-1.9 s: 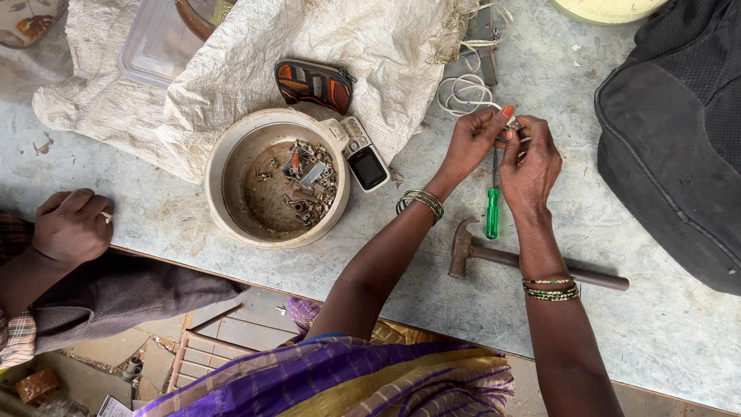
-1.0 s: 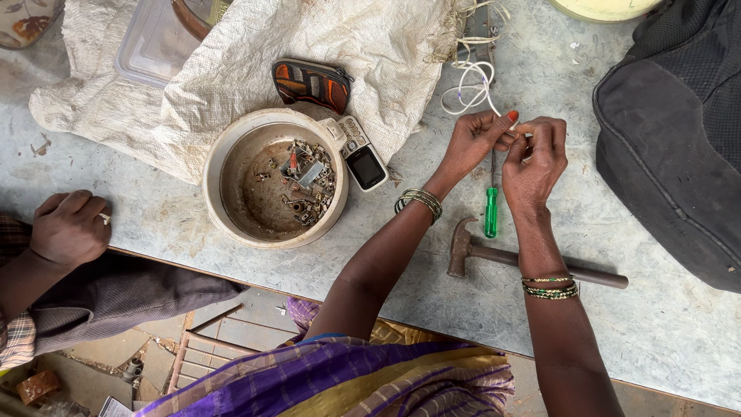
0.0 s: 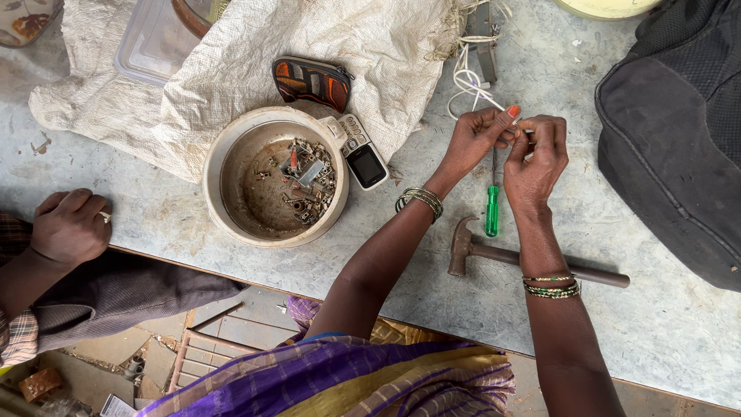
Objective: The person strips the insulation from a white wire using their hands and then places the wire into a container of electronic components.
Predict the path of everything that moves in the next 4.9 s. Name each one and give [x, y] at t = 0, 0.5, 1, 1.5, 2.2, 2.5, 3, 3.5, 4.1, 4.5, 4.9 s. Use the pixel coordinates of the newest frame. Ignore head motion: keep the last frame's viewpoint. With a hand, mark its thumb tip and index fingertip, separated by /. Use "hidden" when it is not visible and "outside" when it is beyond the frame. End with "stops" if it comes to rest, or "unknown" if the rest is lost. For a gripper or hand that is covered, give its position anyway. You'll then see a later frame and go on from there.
left hand: [513, 114]/[515, 129] [507, 112]/[514, 126] [504, 110]/[519, 112] [515, 119]/[517, 129] [509, 113]/[524, 111] [509, 113]/[525, 112] [514, 117]/[518, 133] [508, 112]/[519, 112] [506, 111]/[521, 108] [511, 114]/[513, 130] [504, 113]/[515, 121]
right hand: [527, 133]/[522, 124] [523, 126]/[525, 115] [511, 127]/[518, 124] [520, 128]/[521, 126] [522, 122]/[524, 118] [514, 123]/[518, 123] [519, 128]/[519, 128] [514, 132]/[517, 121] [510, 125]/[511, 123] [513, 130]/[515, 127] [511, 135]/[512, 129]

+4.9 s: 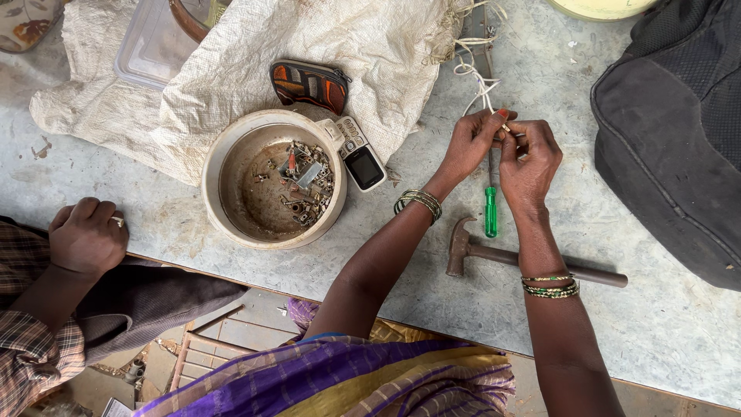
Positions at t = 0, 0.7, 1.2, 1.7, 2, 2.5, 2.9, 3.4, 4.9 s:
left hand: [501, 113]/[513, 121] [497, 111]/[512, 110] [499, 111]/[509, 101] [503, 115]/[511, 106] [506, 115]/[514, 116] [507, 114]/[519, 106] [501, 111]/[518, 107] [512, 118]/[517, 114] [507, 116]/[512, 128]

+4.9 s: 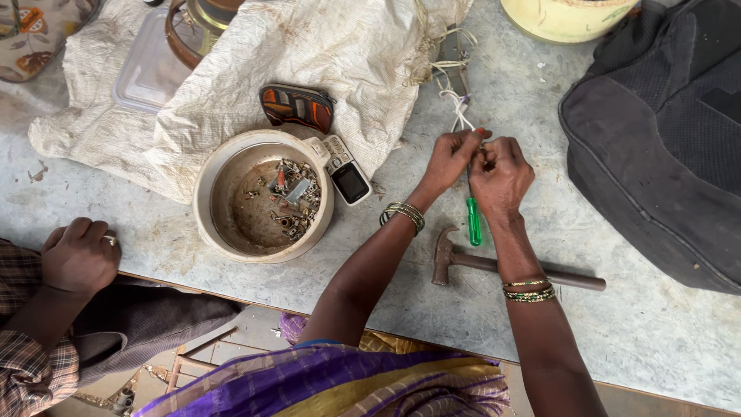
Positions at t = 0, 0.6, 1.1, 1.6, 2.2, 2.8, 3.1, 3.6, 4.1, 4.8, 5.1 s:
white wire with connector: [460, 111] [457, 107] [455, 108] [445, 109] [452, 105] [451, 100] stops
left hand: [481, 132]/[487, 143] [473, 129]/[483, 132] [470, 131]/[479, 130] [457, 129]/[474, 129] [468, 131]/[482, 124] [462, 122]/[481, 121] [460, 120]/[475, 116] [456, 113]/[476, 109] [457, 121]/[468, 105] [465, 121]/[477, 116] [464, 118]/[477, 120]
right hand: [483, 153]/[488, 154] [477, 152]/[485, 144] [478, 153]/[479, 151] [476, 150]/[479, 147] [479, 147]/[480, 146] [466, 142]/[467, 139] [463, 141]/[465, 136] [462, 132]/[464, 129] [464, 136]/[466, 119] [468, 131]/[469, 134] [467, 135]/[470, 129]

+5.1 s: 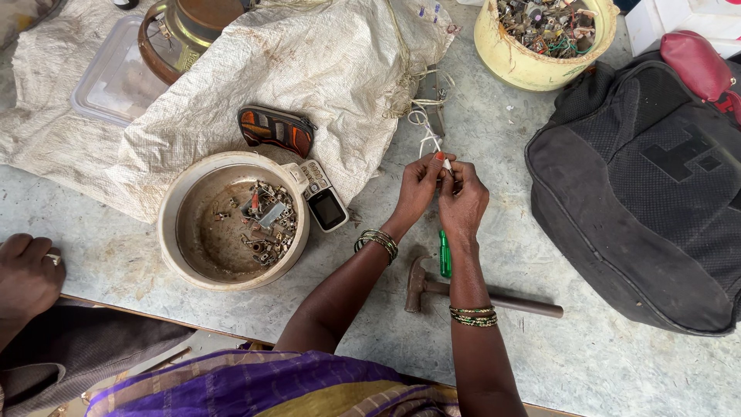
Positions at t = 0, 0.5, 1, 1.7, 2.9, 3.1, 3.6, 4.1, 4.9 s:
right hand: [445, 174]/[448, 169] [452, 176]/[456, 167] [447, 167]/[449, 168] [451, 167]/[448, 172] [455, 166]/[450, 173] [463, 161]/[447, 168] [446, 177]/[451, 165] [454, 176]/[455, 172] [445, 177]/[451, 166]

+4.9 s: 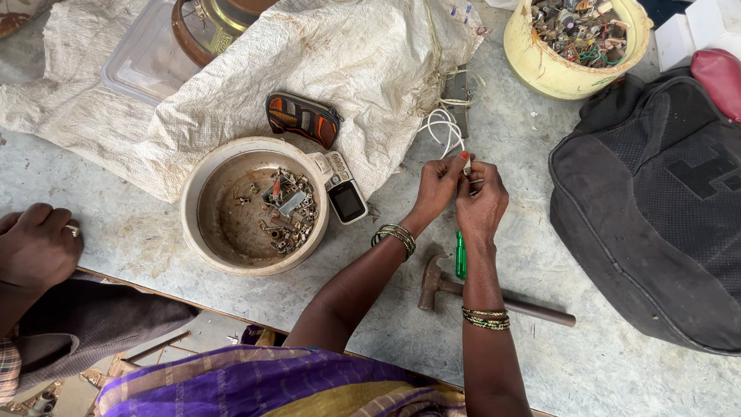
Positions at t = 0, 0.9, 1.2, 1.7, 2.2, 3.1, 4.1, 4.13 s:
white wire with connector: [449, 126] [449, 131] [452, 132] [448, 137] [449, 138] [444, 141] [452, 139] [452, 139]

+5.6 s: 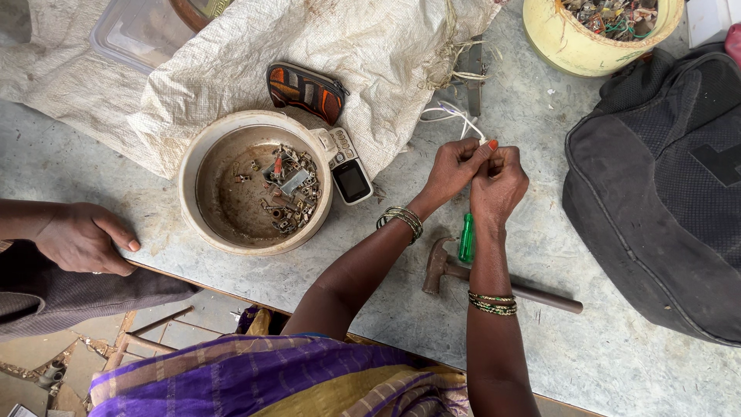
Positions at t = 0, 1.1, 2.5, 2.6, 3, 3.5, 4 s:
white wire with connector: [462, 116] [464, 109] [458, 110] [459, 110] [458, 107] [451, 116] [438, 114]
left hand: [491, 146]/[480, 170] [485, 139]/[479, 164] [477, 134]/[484, 139] [477, 134]/[485, 139] [477, 134]/[486, 136] [484, 139]/[473, 158] [468, 134]/[466, 144]
right hand: [484, 155]/[489, 159] [487, 152]/[489, 152] [481, 152]/[483, 146] [481, 151]/[483, 146] [484, 151]/[485, 145] [482, 156]/[484, 162] [466, 153]/[465, 154]

